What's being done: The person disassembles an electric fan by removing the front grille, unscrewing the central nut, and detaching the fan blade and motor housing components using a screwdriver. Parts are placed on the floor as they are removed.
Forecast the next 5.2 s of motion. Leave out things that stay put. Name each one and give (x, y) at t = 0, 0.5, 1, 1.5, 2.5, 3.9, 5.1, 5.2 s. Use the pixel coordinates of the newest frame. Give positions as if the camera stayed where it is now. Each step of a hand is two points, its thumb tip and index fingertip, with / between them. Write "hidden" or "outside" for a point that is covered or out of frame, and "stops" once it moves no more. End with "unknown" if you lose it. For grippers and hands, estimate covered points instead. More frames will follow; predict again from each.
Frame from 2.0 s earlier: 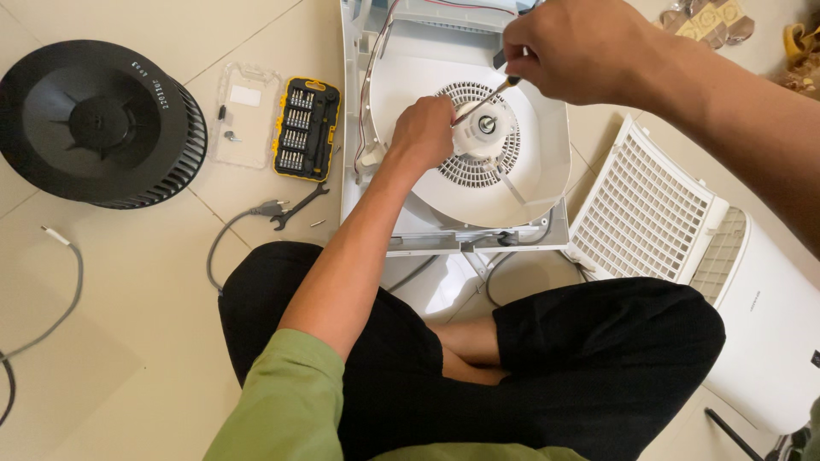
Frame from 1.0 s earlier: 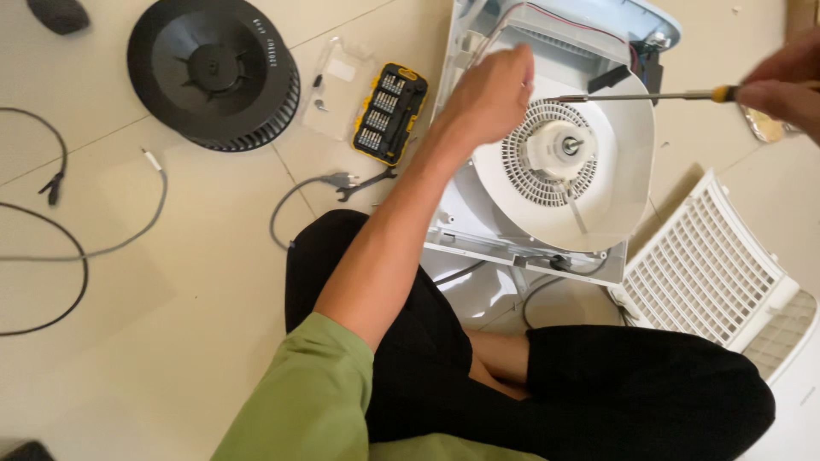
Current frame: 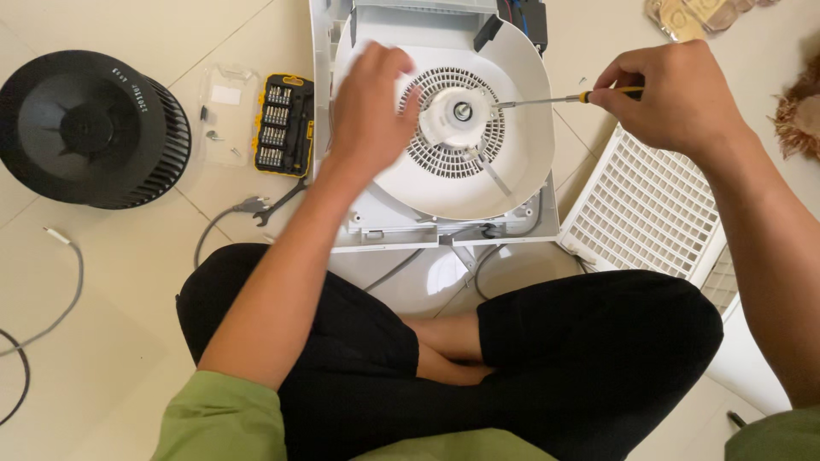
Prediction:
yellow and black screwdriver: (569, 99) (572, 103) (570, 99) (547, 93) (529, 87) (521, 96) (556, 64) (583, 44)
left hand: (402, 99)/(396, 78) (458, 174)/(475, 124) (457, 173)/(475, 123) (457, 173)/(475, 123) (443, 161)/(476, 119) (473, 129)/(479, 96) (476, 106)/(473, 97) (477, 108)/(473, 95)
right hand: (599, 94)/(612, 90) (600, 98)/(611, 92) (600, 92)/(612, 88) (575, 70)/(596, 80) (544, 78)/(595, 67) (545, 82)/(571, 44) (584, 52)/(593, 35) (611, 35)/(626, 19)

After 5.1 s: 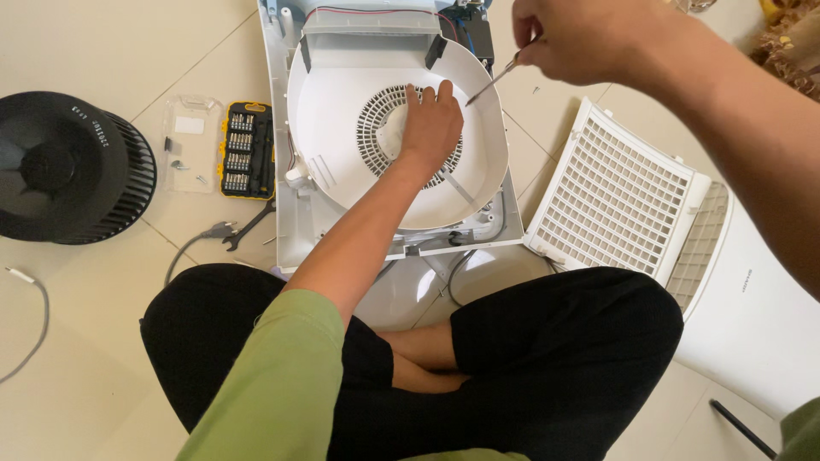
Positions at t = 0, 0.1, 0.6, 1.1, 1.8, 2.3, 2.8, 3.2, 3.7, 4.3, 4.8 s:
yellow and black screwdriver: (502, 72) (522, 51) (584, 132) (599, 141) (594, 137) (592, 134) (590, 138) (587, 133) (586, 135) (555, 133) (526, 131)
left hand: (445, 119)/(441, 111) (446, 121)/(441, 109) (441, 117)/(437, 101) (448, 114)/(447, 105) (441, 112)/(447, 105) (448, 106)/(450, 99) (438, 112)/(456, 98) (447, 103)/(447, 99) (444, 108)/(443, 102) (220, 110)/(215, 103) (179, 175)/(181, 169)
right hand: (525, 59)/(532, 42) (545, 41)/(557, 26) (621, 147)/(624, 145) (626, 159)/(629, 157) (621, 158)/(625, 155) (620, 153)/(622, 149) (620, 157)/(621, 153) (617, 152)/(619, 150) (616, 152)/(618, 149) (587, 154)/(591, 153) (561, 151)/(566, 155)

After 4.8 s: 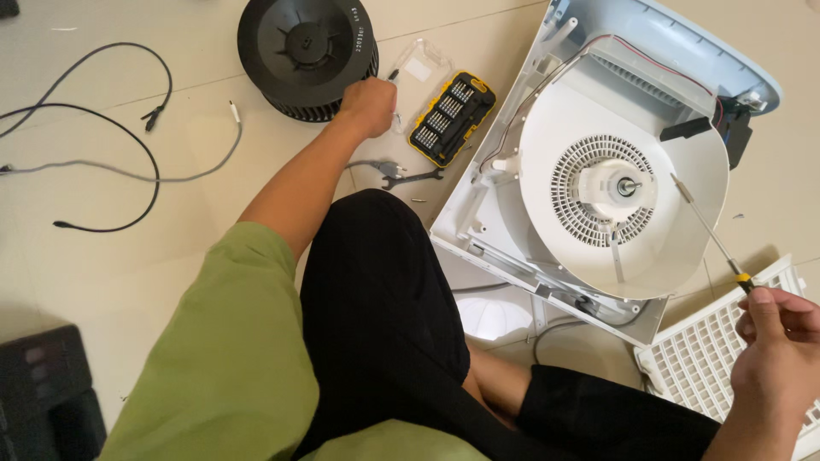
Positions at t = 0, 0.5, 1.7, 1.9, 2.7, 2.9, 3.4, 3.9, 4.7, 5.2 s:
yellow and black screwdriver: (728, 259) (720, 239) (755, 229) (740, 206) (716, 180) (720, 190) (731, 190) (719, 191) (726, 193) (740, 191)
left hand: (382, 113)/(386, 109) (521, 125)/(515, 111) (605, 229)/(641, 193) (590, 223)/(639, 196) (596, 223)/(635, 195) (601, 221)/(636, 194) (602, 221)/(640, 195) (604, 223)/(641, 196) (605, 218)/(641, 198) (600, 216)/(641, 197)
right hand: (757, 299)/(761, 306) (753, 268)/(756, 266) (798, 241)/(807, 240) (793, 201)/(810, 211) (756, 184)/(795, 188) (759, 194)/(780, 214) (783, 205)/(804, 198) (750, 199)/(808, 198) (777, 183)/(789, 192) (767, 200)/(814, 203)

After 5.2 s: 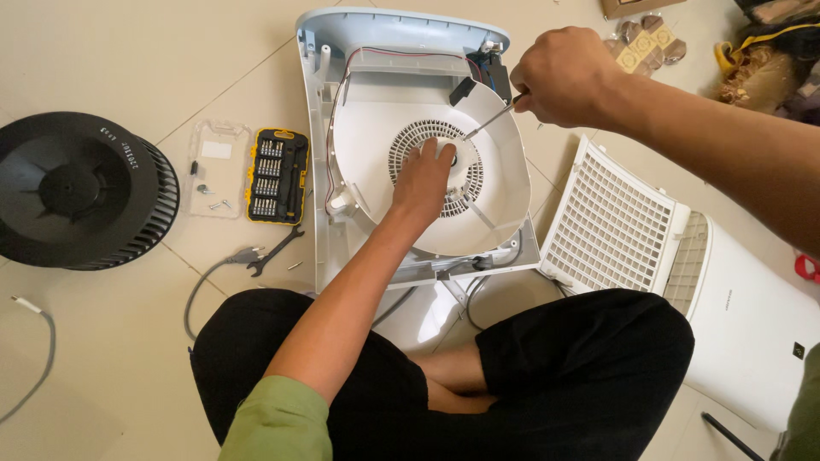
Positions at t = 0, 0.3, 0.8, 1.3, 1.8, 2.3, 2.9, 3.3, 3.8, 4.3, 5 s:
yellow and black screwdriver: (501, 113) (496, 119) (501, 115) (501, 114) (497, 112) (498, 112) (505, 109) (508, 111) (487, 92) (446, 104) (497, 99)
white plastic motor bracket: (457, 163) (457, 163) (457, 163) (457, 163) (457, 163) (457, 163) (457, 163) (457, 163) (457, 163) (445, 160) (444, 147)
left hand: (431, 180)/(449, 149) (429, 179)/(449, 147) (428, 181)/(439, 135) (437, 182)/(430, 154) (436, 183)/(431, 157) (437, 186)/(431, 158) (436, 189)/(430, 160) (437, 188)/(431, 159) (437, 186)/(428, 154) (436, 185)/(427, 153) (436, 174)/(422, 134)
right hand: (518, 110)/(544, 98) (517, 109)/(541, 102) (521, 105)/(528, 96) (517, 107)/(525, 92) (506, 95)/(525, 87) (512, 105)/(516, 88) (531, 100)/(520, 88) (548, 94)/(537, 90) (485, 127)/(498, 141) (463, 132)/(473, 137) (489, 127)/(484, 132)

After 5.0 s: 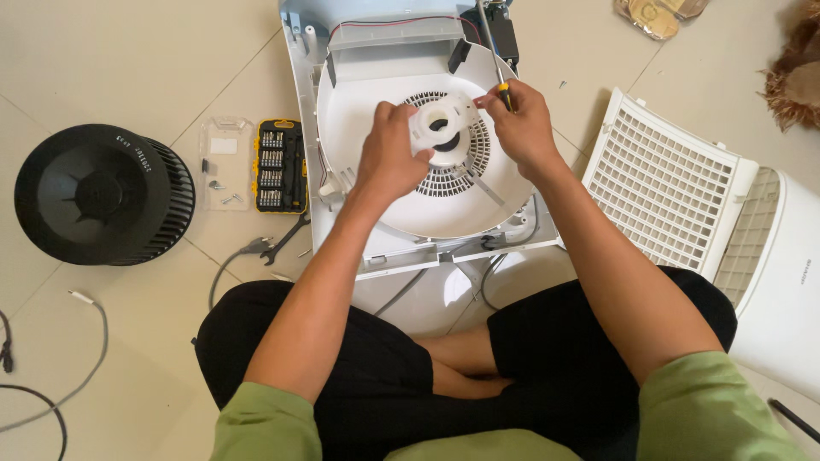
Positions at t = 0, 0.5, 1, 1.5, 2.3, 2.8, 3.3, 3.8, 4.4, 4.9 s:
yellow and black screwdriver: (496, 64) (370, 29) (219, 133) (207, 144) (436, 115) (432, 101) (419, 103) (441, 82) (412, 97) (399, 111)
white plastic motor bracket: (442, 122) (252, 94) (199, 189) (207, 198) (211, 188) stops
round white fan motor: (447, 145) (447, 145) (447, 145) (447, 145) (447, 145) (443, 123) (443, 120) (423, 135) (416, 134) (417, 130)
left hand: (428, 154)/(412, 110) (260, 145)/(223, 102) (212, 213)/(173, 196) (216, 217)/(169, 207) (215, 218)/(186, 206) (375, 134)/(335, 105) (372, 143)/(329, 108) (363, 149)/(309, 119) (365, 149)/(316, 122) (370, 146)/(319, 114)
right hand: (487, 97)/(482, 103) (351, 76)/(353, 81) (234, 179)/(238, 174) (231, 167)/(237, 163) (440, 150)/(443, 150) (456, 152)/(447, 104) (445, 157)/(432, 95) (434, 162)/(418, 106) stops

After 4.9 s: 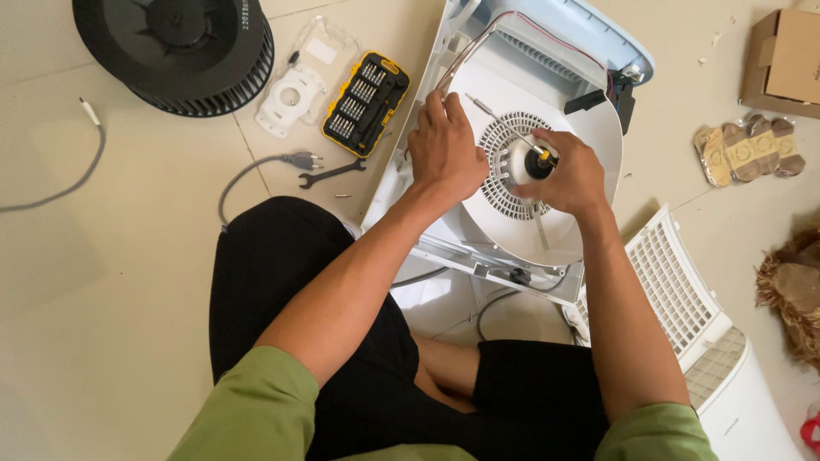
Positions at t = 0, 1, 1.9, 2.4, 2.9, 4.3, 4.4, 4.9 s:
yellow and black screwdriver: (516, 133) (643, 184) (716, 99) (693, 78) (674, 60) outside outside outside
round white fan motor: (532, 163) (551, 161) stops
left hand: (477, 151)/(449, 95) (456, 123)/(428, 90) (439, 25)/outside (513, 66)/(486, 37) (458, 132)/(457, 99) (459, 125)/(451, 96) (464, 127)/(454, 103) (473, 143)/(464, 103)
right hand: (516, 194)/(535, 133) (604, 214)/(610, 213) (759, 149)/(751, 134) (728, 103)/(721, 87) (715, 73)/(704, 59) outside outside outside

